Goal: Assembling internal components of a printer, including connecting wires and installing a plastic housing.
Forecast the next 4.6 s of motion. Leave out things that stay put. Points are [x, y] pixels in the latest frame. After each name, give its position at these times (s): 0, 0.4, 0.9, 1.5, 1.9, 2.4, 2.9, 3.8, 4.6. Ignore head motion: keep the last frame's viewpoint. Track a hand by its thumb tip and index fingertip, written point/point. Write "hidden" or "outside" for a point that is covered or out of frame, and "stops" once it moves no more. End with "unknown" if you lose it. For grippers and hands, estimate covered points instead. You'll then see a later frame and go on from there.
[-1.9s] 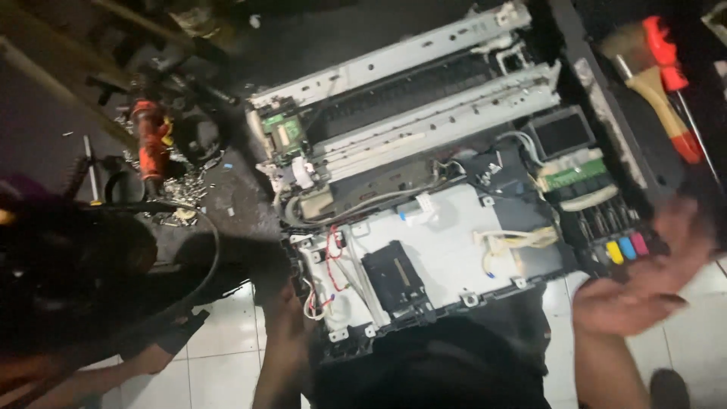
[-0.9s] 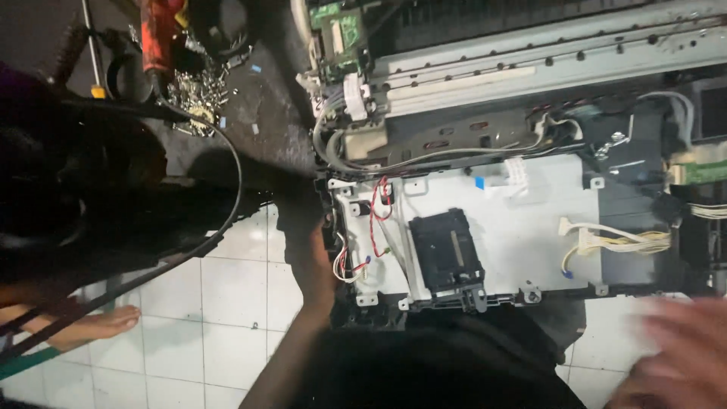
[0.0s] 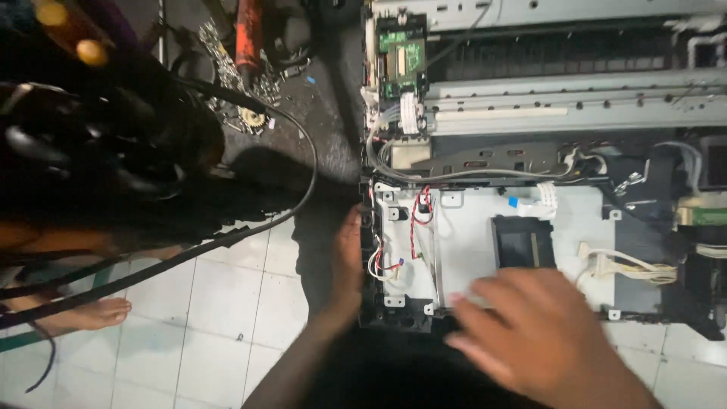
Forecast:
black plastic cover: [523, 244] [523, 244] [523, 244] [523, 244] [523, 244] [523, 244] [523, 244] [523, 244] [615, 311]
metal tweezers: [434, 270] [442, 269] [504, 289] [648, 269] [622, 262] [708, 254] [642, 230] [653, 228] [653, 228]
left hand: [356, 220]/[362, 204] [358, 219]/[362, 204] [354, 224]/[366, 206] [333, 234]/[336, 211] [324, 246]/[320, 222] [353, 227]/[345, 205] [352, 223]/[366, 207] [372, 219]/[368, 204] [342, 230]/[344, 213]
right hand: [453, 339]/[458, 305] [438, 331]/[457, 326] [523, 325]/[545, 337] [667, 318]/[679, 329] [645, 284]/[672, 294] outside [665, 268]/[681, 248] unknown

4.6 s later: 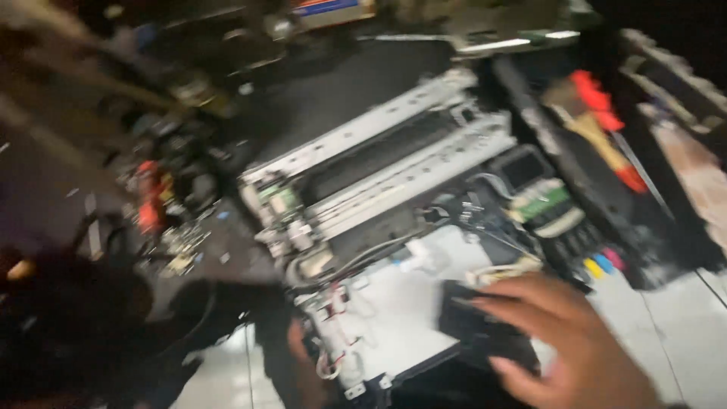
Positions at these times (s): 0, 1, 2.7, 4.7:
black plastic cover: [477, 322] [609, 304] outside hidden
left hand: [304, 348]/[300, 331] [350, 405]/[305, 355] [313, 343]/[305, 336] [192, 253]/[202, 205]
right hand: [494, 356]/[479, 302] [576, 334]/[572, 292] outside [654, 215]/[622, 202]

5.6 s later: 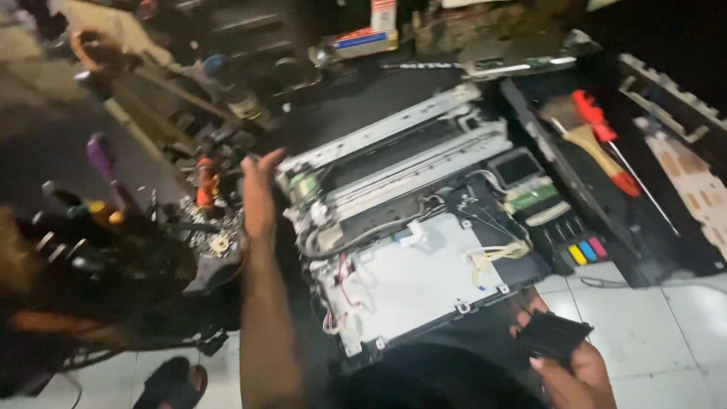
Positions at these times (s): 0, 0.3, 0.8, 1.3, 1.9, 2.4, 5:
open printer chassis: [415, 216] [408, 230] [402, 236] [405, 216] [402, 212] [405, 208] [390, 224]
black plastic cover: [551, 339] [561, 347] [565, 255] [547, 209] [574, 238] [566, 220] hidden
left hand: [244, 162]/[282, 149] [245, 219]/[267, 194] [234, 268]/[255, 247] [253, 296]/[272, 266] [265, 284]/[274, 262] [271, 284]/[279, 262] [294, 264]/[319, 241]
right hand: [538, 357]/[540, 310] [541, 357]/[542, 305] [557, 281]/[549, 251] [538, 228]/[532, 211] [574, 258]/[552, 241] [575, 252]/[588, 190] [607, 292]/[579, 276]

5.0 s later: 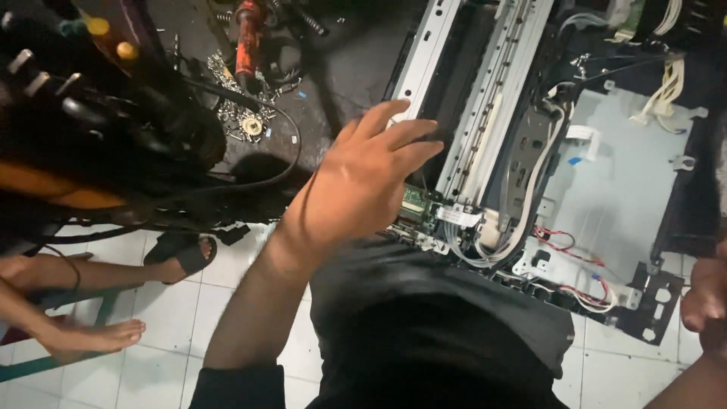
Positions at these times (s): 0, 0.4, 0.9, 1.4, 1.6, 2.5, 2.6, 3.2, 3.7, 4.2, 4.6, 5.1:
black plastic cover: hidden [714, 286] [639, 213] [607, 209] [611, 217] [617, 227] [618, 224] [591, 212] [497, 329] [484, 309] [481, 309] [471, 192]
thin translucent strip: [413, 134] [413, 134] [413, 134] [413, 134] [424, 140] [418, 126] [415, 109] [416, 225] [393, 231] [390, 228] [386, 229] [388, 243]
left hand: [389, 171]/[436, 143] [408, 169]/[411, 166] [427, 203]/[436, 193] [454, 221]/[426, 216] [443, 222]/[434, 203] [439, 190]/[452, 126] [450, 193]/[454, 123] [411, 264]/[416, 256] [385, 270]/[389, 268] [379, 262]/[387, 262] [373, 265]/[379, 263] [390, 312]/[393, 311]
right hand: outside outside/[706, 241] [612, 249]/[681, 176] [582, 252]/[629, 171] [582, 256]/[627, 177] [588, 265]/[636, 188] [591, 266]/[642, 189] [575, 245]/[618, 160] [508, 373]/[481, 298] [483, 352]/[464, 279] [481, 353]/[469, 281] [465, 228]/[461, 148]

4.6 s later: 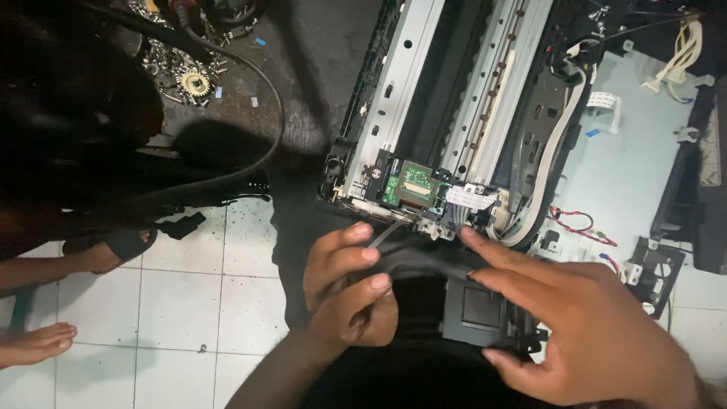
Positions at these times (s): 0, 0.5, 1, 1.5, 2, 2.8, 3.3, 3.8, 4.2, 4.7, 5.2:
black plastic cover: [483, 312] [481, 190] [442, 186] [431, 184] [430, 184] [423, 184] stops
thin translucent strip: [384, 235] [390, 258] [395, 260] [386, 255] [376, 266] [368, 257] [349, 158] [335, 143] [377, 116] [427, 84] [427, 84]
left hand: [373, 279]/[382, 280] [399, 336]/[406, 338] [405, 343]/[424, 351] [395, 340]/[416, 350] [382, 358]/[392, 356] [352, 352]/[360, 343] [316, 197]/[335, 180] [338, 174]/[339, 153] [392, 188]/[383, 145] [407, 214]/[393, 150] [403, 216]/[390, 163]
right hand: [485, 357]/[470, 284] [472, 229]/[471, 139] [457, 225]/[436, 146] [450, 224]/[431, 148] [451, 236]/[427, 144] [455, 231]/[417, 150] [455, 231]/[417, 148] [444, 231]/[419, 150] [457, 242]/[421, 153] [464, 223]/[433, 168] [466, 222]/[431, 169]

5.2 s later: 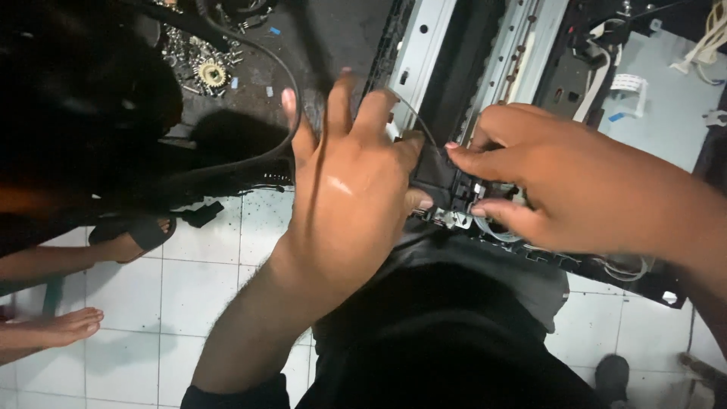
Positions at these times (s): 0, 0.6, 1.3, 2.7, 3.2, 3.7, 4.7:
open printer chassis: [562, 102] [562, 102] [562, 102] [552, 140] [558, 134] [531, 145] [539, 137]
black plastic cover: [437, 176] [457, 181] [463, 180] [452, 177] [451, 175] [464, 183] [456, 187]
left hand: [422, 207]/[410, 153] [435, 212]/[461, 149] [422, 201]/[467, 151] [432, 213]/[472, 145] [433, 208]/[470, 143] [440, 208]/[482, 147] [431, 220]/[478, 155]
right hand: [486, 213]/[451, 160] [511, 242]/[496, 168] [492, 229]/[489, 185] [558, 317]/[595, 233] [558, 282]/[631, 268] [483, 275]/[639, 294] [540, 272]/[652, 313]

